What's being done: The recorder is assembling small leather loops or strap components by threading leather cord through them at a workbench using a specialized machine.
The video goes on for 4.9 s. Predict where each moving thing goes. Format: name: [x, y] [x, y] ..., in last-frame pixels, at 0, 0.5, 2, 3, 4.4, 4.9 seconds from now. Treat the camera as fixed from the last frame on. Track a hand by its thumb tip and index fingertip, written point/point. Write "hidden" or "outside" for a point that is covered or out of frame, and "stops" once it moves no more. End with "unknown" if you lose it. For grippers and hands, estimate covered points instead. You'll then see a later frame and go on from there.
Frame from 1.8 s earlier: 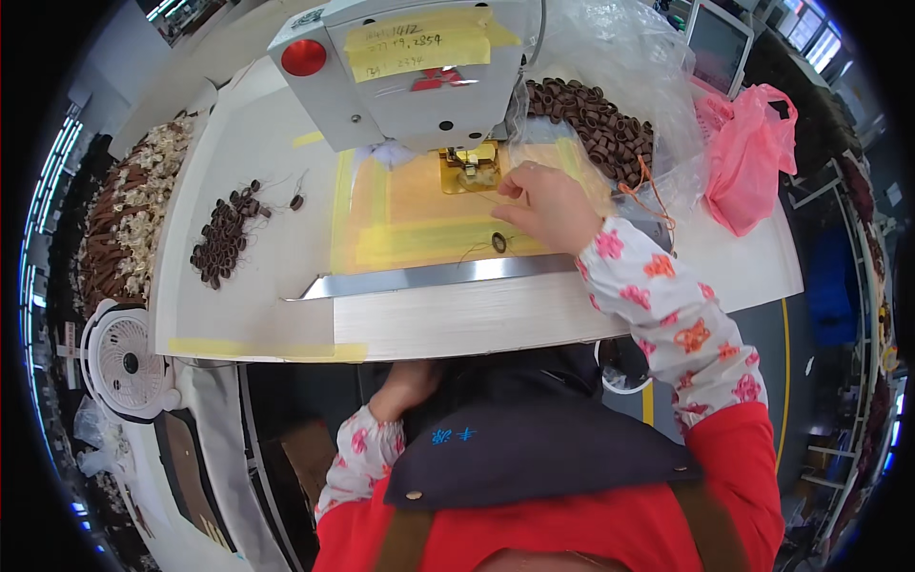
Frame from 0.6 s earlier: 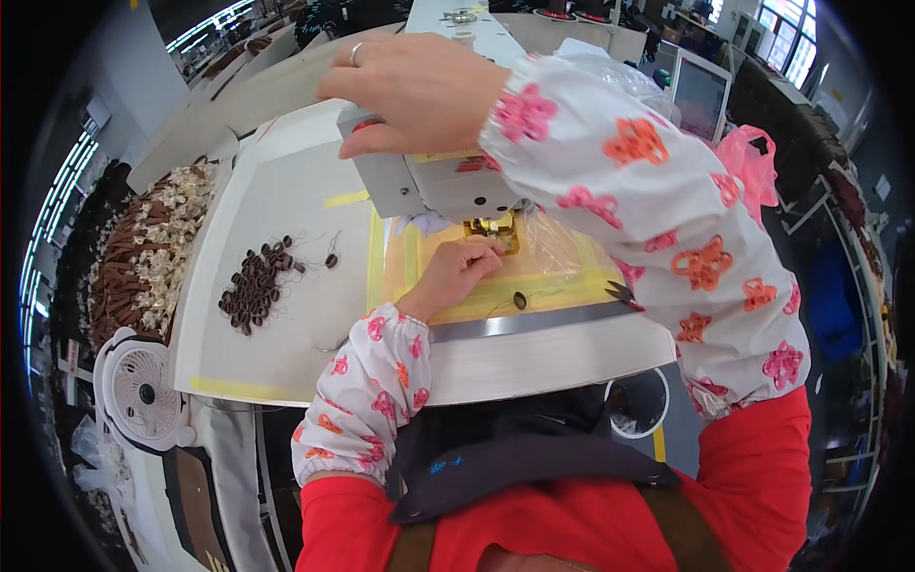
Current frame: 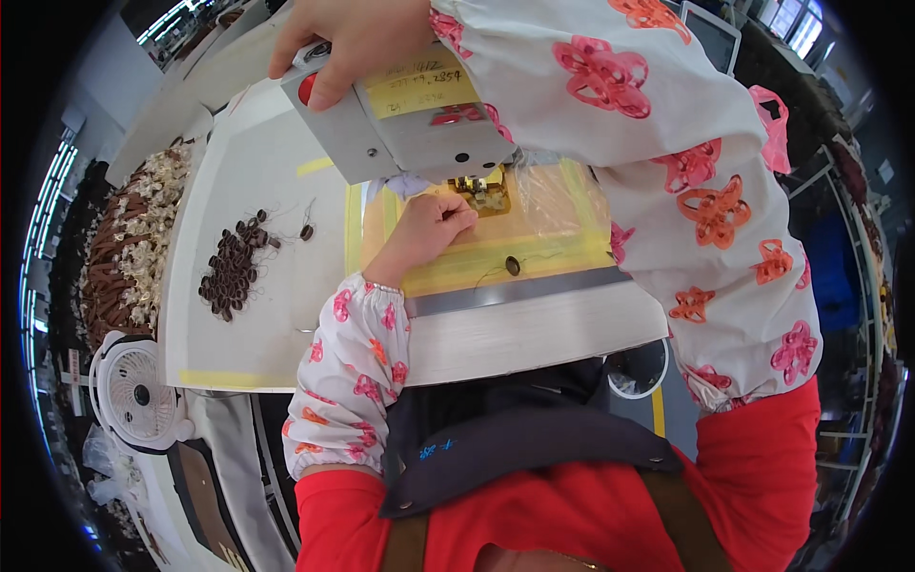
left hand: [471, 216]/[463, 224] [472, 215]/[468, 220] [473, 240]/[481, 231] [260, 139]/[251, 108] [290, 247]/[288, 226] [351, 248]/[347, 232]
right hand: [326, 92]/[293, 61] [492, 199]/[484, 186] [484, 263]/[493, 258] [713, 75]/[720, 74] [697, 160]/[698, 144] [693, 280]/[708, 268]

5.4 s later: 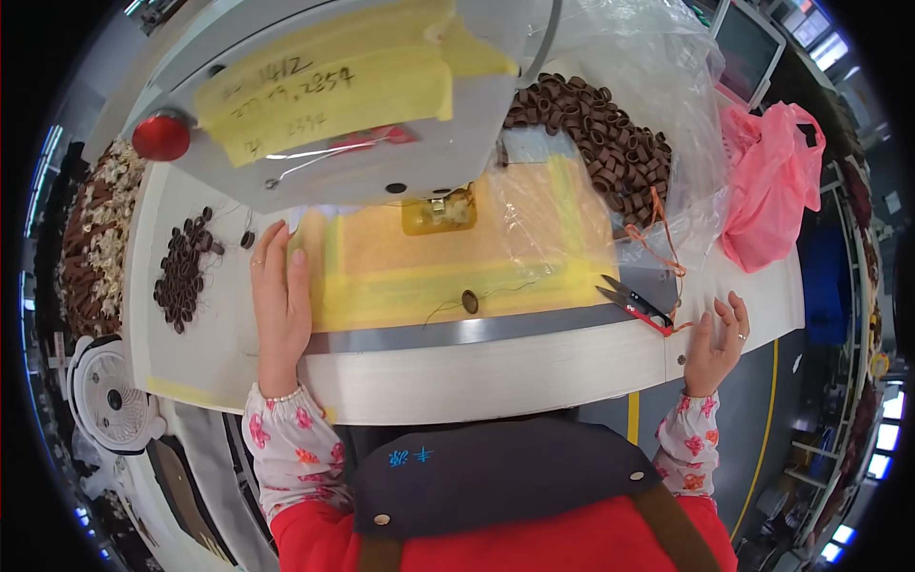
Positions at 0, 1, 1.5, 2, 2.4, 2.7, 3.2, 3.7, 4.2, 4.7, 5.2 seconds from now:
small brown leather loop: [469, 302] [469, 302] [463, 250] [459, 238] [455, 232] [467, 237] [477, 234] [444, 219] [446, 208] [442, 202] [437, 203]
left hand: [301, 256]/[292, 228] [350, 229]/[337, 196] [415, 259]/[413, 232] [415, 220]/[396, 201] [438, 209]/[421, 201] [420, 204]/[411, 194] [435, 235]/[433, 237] [435, 229]/[431, 220] [434, 220]/[425, 229] [439, 209]/[430, 203] [437, 210]/[429, 203]
right hand: [710, 315]/[719, 303] [539, 318]/[540, 288] [461, 266]/[467, 244] [473, 245]/[468, 228] [471, 237]/[469, 218] [482, 232]/[473, 223] [488, 234]/[479, 223] [460, 226]/[462, 217] [458, 212]/[467, 204] [456, 205]/[463, 195] [446, 207]/[460, 200]

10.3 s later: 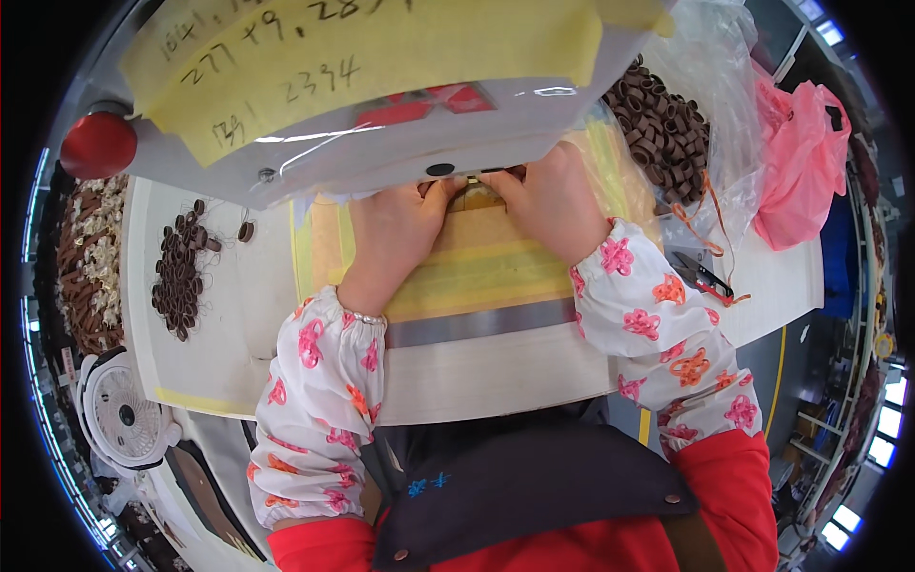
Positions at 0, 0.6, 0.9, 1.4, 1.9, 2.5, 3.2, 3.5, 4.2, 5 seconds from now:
small brown leather loop: hidden hidden [469, 179] [428, 201] [384, 234] [383, 232] [390, 234] [375, 198] hidden hidden
small brown leather loop: hidden hidden hidden hidden hidden [526, 208] [519, 209] [502, 213] [477, 200] hidden
left hand: [456, 179]/[444, 173] [451, 181]/[443, 177] [455, 182]/[437, 190] [391, 234]/[368, 258] [342, 261]/[327, 277] [391, 242]/[380, 224] [390, 247]/[378, 210] [360, 226]/[353, 196] [444, 187]/[428, 185] [467, 220]/[455, 216]
right hand: [492, 174]/[504, 171] [490, 176]/[504, 170] [488, 175]/[498, 169] [561, 112]/[569, 102] [585, 74]/[592, 62] [536, 207]/[526, 191] [524, 217]/[522, 201] [506, 221]/[503, 200] [481, 207]/[484, 187] [471, 231]/[465, 210]

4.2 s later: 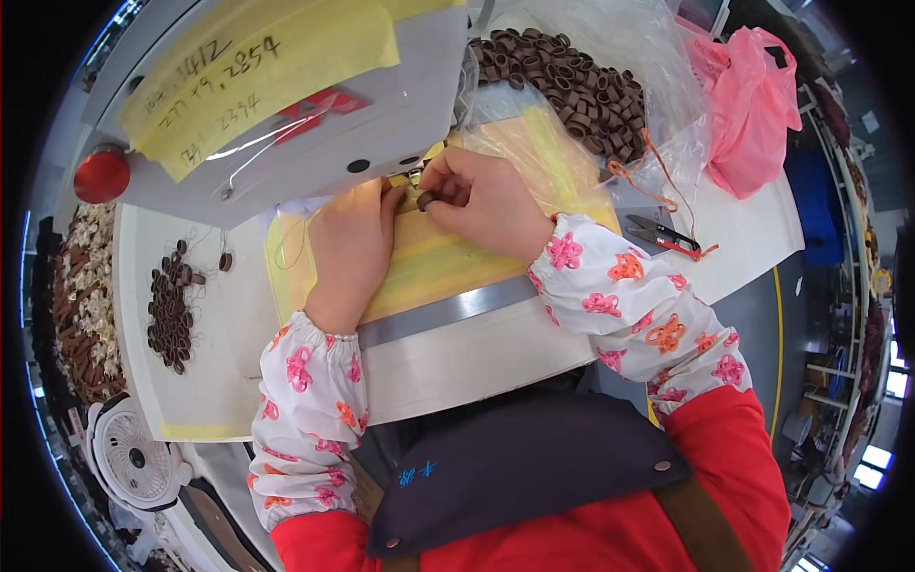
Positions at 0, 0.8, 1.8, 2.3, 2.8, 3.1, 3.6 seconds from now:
small brown leather loop: [426, 200] hidden [421, 182] stops
left hand: [395, 194]/[381, 195] [419, 220]/[408, 219] [412, 186]/[401, 185] stops
right hand: [430, 207]/[431, 187] [424, 229]/[412, 210] [434, 173]/[441, 170] stops

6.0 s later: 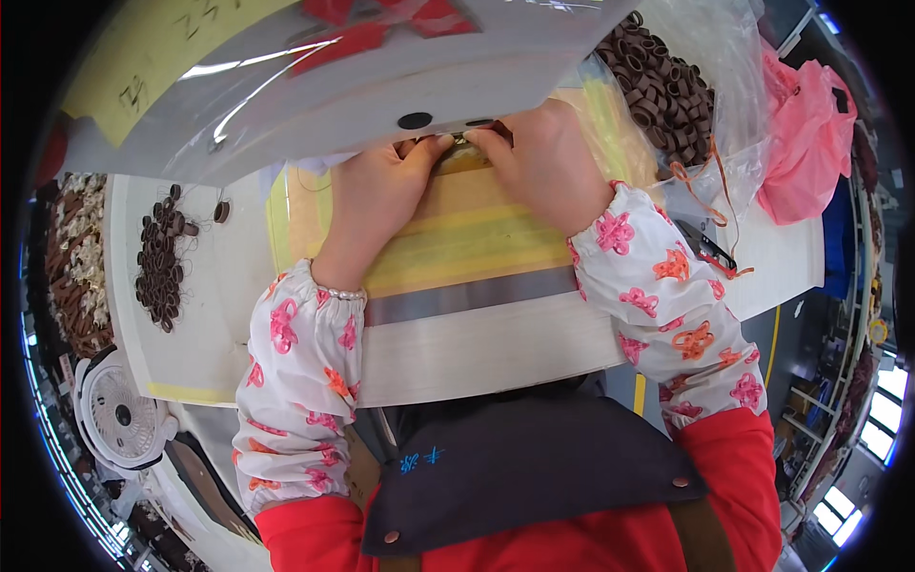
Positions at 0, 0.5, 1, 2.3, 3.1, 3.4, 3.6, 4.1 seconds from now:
small brown leather loop: [459, 139] [454, 138] [414, 149] [345, 230] [363, 196] [345, 171] [356, 168] [282, 230]
left hand: [455, 137]/[419, 167] [451, 136]/[424, 152] [410, 144]/[387, 162] [350, 235]/[336, 264] [339, 209]/[336, 223] [307, 178]/[311, 183] [372, 169]/[357, 138] [435, 147]/[419, 134]
right hand: [479, 134]/[492, 131] [475, 135]/[488, 128] [444, 143]/[454, 133] [728, 28]/[731, 34] [766, 25]/[762, 22] [672, 104]/[678, 93] [642, 90]/[649, 82] [647, 82]/[645, 70]

